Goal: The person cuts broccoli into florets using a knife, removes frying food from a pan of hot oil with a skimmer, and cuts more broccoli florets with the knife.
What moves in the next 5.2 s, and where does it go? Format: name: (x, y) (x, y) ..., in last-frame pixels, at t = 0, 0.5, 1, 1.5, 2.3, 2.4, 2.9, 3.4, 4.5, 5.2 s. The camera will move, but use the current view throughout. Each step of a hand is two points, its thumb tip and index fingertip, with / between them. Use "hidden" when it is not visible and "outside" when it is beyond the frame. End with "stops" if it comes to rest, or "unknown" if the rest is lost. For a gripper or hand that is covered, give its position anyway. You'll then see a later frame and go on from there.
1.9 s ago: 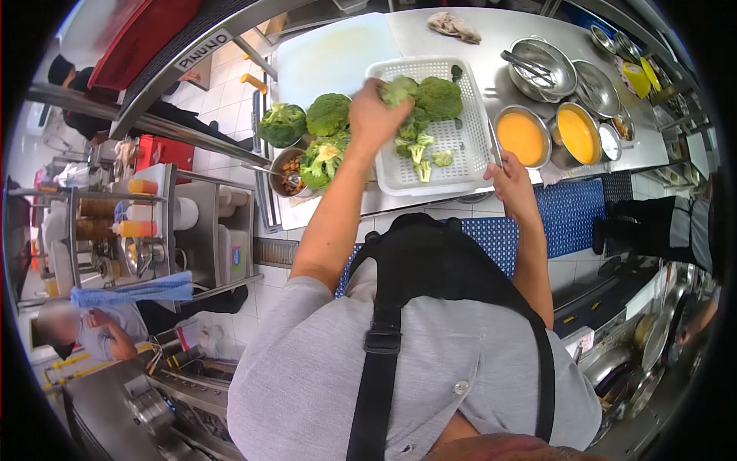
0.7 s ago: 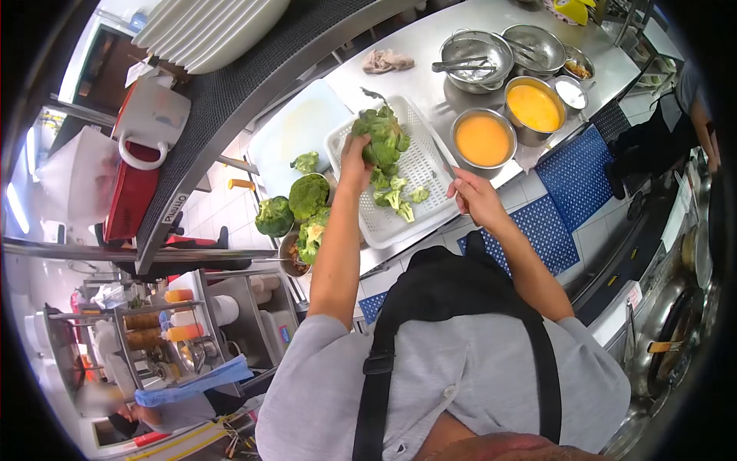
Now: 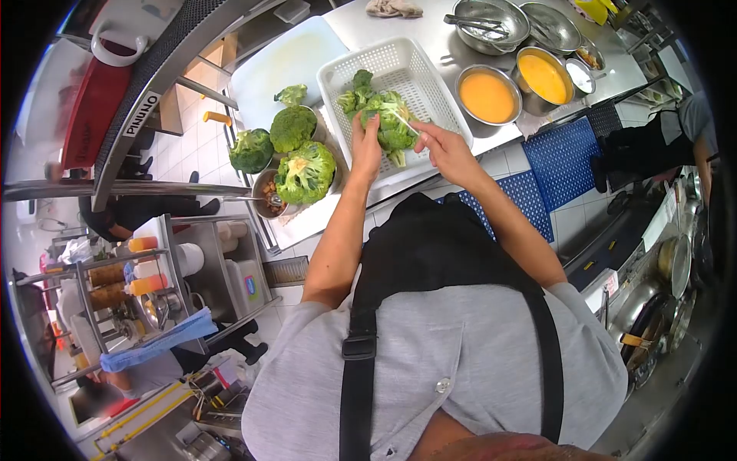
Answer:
small kitchen knife: (410, 127) (409, 126) hidden hidden (421, 118) (422, 122) (423, 131) (408, 127) (392, 116) (386, 115)
leafy broccoli head: (390, 122) (392, 122) (392, 116) (391, 122) (397, 121) (397, 123) (394, 121) (387, 119) (372, 111) (371, 109)
left hand: (371, 115)/(367, 109) (380, 116)/(369, 111) (404, 117)/(376, 99) (382, 112)/(366, 105) (395, 119)/(374, 101) (390, 123)/(373, 103) (399, 137)/(380, 120) (387, 132)/(370, 114) (375, 128)/(353, 111) (373, 117)/(350, 108)
right hand: (425, 137)/(413, 124) (422, 132)/(415, 118) (412, 123)/(404, 112) (416, 123)/(404, 115) (433, 124)/(423, 118) (432, 127)/(425, 127) (435, 137)/(434, 141) (415, 131)/(418, 130) (403, 120)/(401, 121) (399, 120)/(401, 118)

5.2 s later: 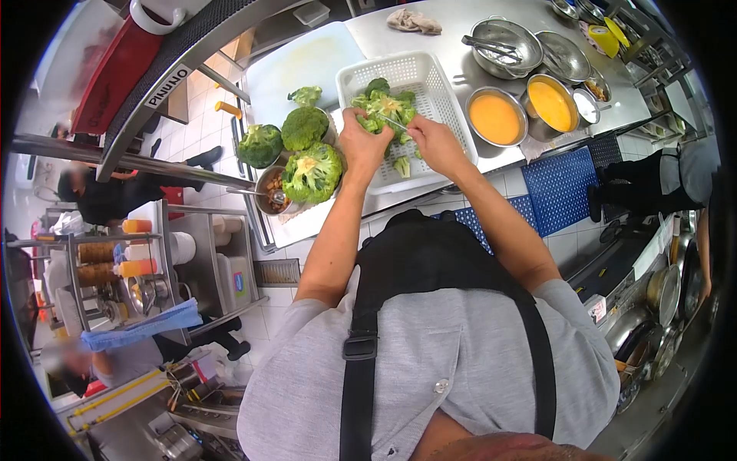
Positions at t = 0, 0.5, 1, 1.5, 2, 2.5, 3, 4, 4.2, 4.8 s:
small kitchen knife: (400, 126) (386, 122) (398, 125) (410, 129) (423, 134) (421, 134) (419, 134) (414, 133) (409, 137) (406, 138)
leafy broccoli head: (386, 118) (384, 119) (411, 121) (411, 138) (405, 128) (402, 124) (401, 123) (409, 111) stops
left hand: (386, 126)/(365, 115) (388, 133)/(369, 124) (403, 122)/(380, 93) (406, 124)/(390, 113) (399, 133)/(386, 117) (400, 132)/(386, 117) (400, 133)/(385, 121) (394, 144)/(389, 116) (394, 143)/(387, 114) (384, 135)/(384, 114)
right hand: (412, 131)/(413, 131) (393, 126)/(396, 125) (435, 125)/(436, 123) (431, 131)/(429, 127) (434, 143)/(433, 141) (432, 143)/(432, 142) (415, 135)/(416, 135) (427, 142)/(414, 132) (421, 147)/(408, 133) (414, 148)/(406, 126)

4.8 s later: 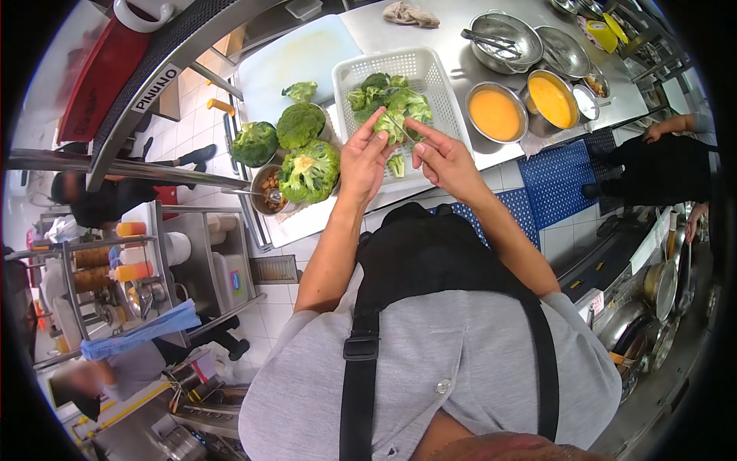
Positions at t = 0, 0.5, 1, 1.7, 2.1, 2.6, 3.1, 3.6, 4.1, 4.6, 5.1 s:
small kitchen knife: (408, 136) (402, 124) (444, 112) (427, 133) (431, 129) (430, 135) (428, 128) (427, 122) (426, 125) (424, 128) (412, 134)
leafy broccoli head: (410, 106) (410, 106) (410, 106) (415, 122) (415, 127) (414, 131) (412, 132) (413, 125) (412, 116) (415, 126) (422, 122)
left hand: (385, 134)/(384, 111) (391, 129)/(390, 107) (401, 98)/(390, 76) (410, 131)/(395, 114) (413, 130)/(398, 120) (414, 138)/(407, 123) (411, 138)/(409, 127) (416, 136)/(392, 119) (415, 129)/(402, 122) (394, 130)/(393, 121) (395, 134)/(399, 118)
right hand: (417, 147)/(408, 124) (412, 140)/(410, 112) (450, 119)/(444, 110) (438, 143)/(435, 143) (441, 140)/(438, 141) (439, 142)/(437, 145) (420, 129)/(424, 128) (430, 127)/(430, 131) (424, 132)/(427, 133) (431, 135)/(429, 138) (426, 146)/(417, 122)

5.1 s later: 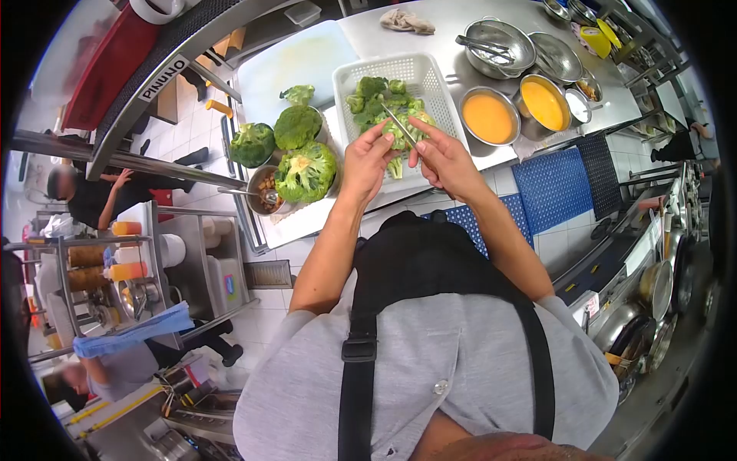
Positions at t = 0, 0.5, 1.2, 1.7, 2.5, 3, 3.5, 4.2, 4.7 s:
small kitchen knife: (407, 134) (404, 133) (407, 130) (409, 128) (411, 166) (402, 165) (411, 166) (413, 169) (415, 170)
wooden-handled mesh skimmer: hidden hidden hidden (639, 375) (646, 374) (643, 398) (654, 381) (657, 382) (663, 380)
golden fried food pieces: hidden hidden hidden hidden (632, 375) (632, 375) (642, 359) (648, 357) (647, 377)
left hand: (390, 134)/(394, 119) (392, 134)/(395, 121) (420, 142)/(404, 138) (412, 133)/(415, 139) (412, 147)/(410, 155) (408, 140)/(400, 142) (421, 137)/(413, 140) (433, 140)/(425, 143) (455, 145)/(447, 148)
right hand: (420, 145)/(412, 122) (414, 145)/(414, 122) (451, 147)/(455, 127) (417, 158)/(423, 147) (610, 353)/(616, 371) (610, 390)/(609, 390) (617, 374)/(616, 372) (621, 379)/(620, 376) (624, 383)/(623, 380)

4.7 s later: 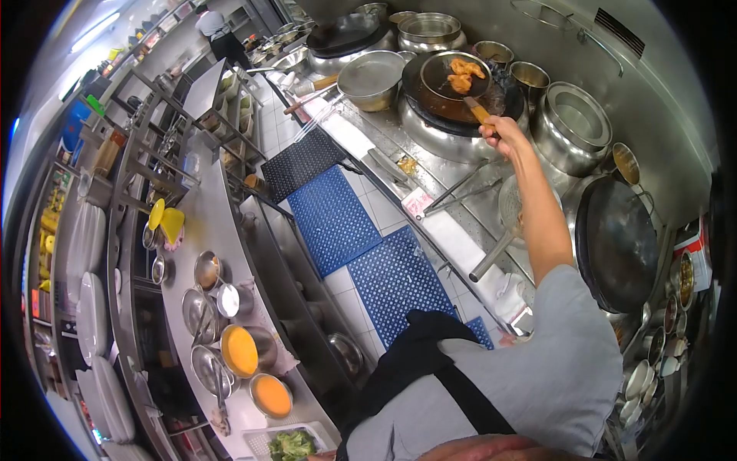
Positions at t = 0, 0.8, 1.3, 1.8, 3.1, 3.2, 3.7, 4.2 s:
wooden-handled mesh skimmer: (455, 76) (456, 91) (476, 85) (485, 65) (486, 74) (484, 79) (451, 93) (460, 95)
golden fried food pieces: (464, 75) (460, 91) (466, 93) (457, 96) (457, 96) (457, 96) (442, 97) (442, 97)
left hand: (300, 432)/(304, 434) (300, 434)/(305, 435) (301, 442)/(305, 442) (300, 445)/(306, 445) stops
right hand: (485, 118)/(483, 120) (487, 115)/(484, 118) (497, 127)/(496, 126) (510, 122)/(517, 107) (507, 125)/(510, 120) (505, 126)/(505, 124) (487, 128)/(485, 130) (488, 141)/(486, 141)

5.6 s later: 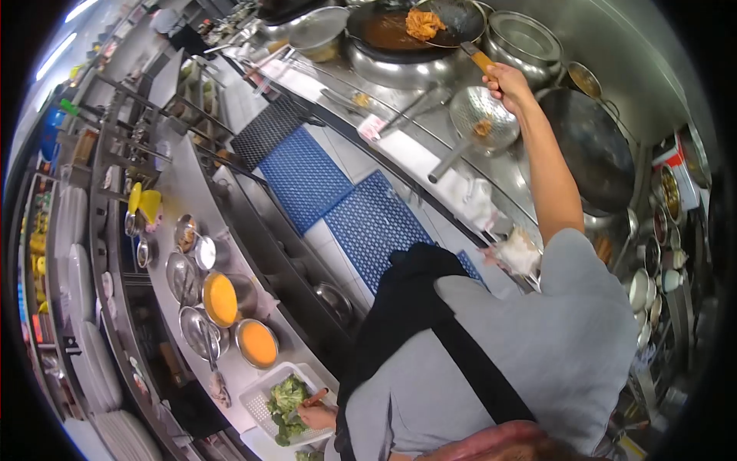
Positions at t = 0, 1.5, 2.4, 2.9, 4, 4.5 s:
wooden-handled mesh skimmer: (448, 22) outside (404, 10) (366, 16) outside hidden
golden fried food pieces: (424, 24) (489, 131) stops
left hand: (299, 403)/(305, 402) (295, 409)/(302, 406) (288, 392)/(294, 392) (211, 299)/(209, 300) (277, 240)/(276, 242) (281, 222)/(281, 225)
right hand: (489, 67)/(485, 68) (442, 30)/(441, 30) (439, 41)/(438, 43) (412, 40)/(409, 43) outside outside

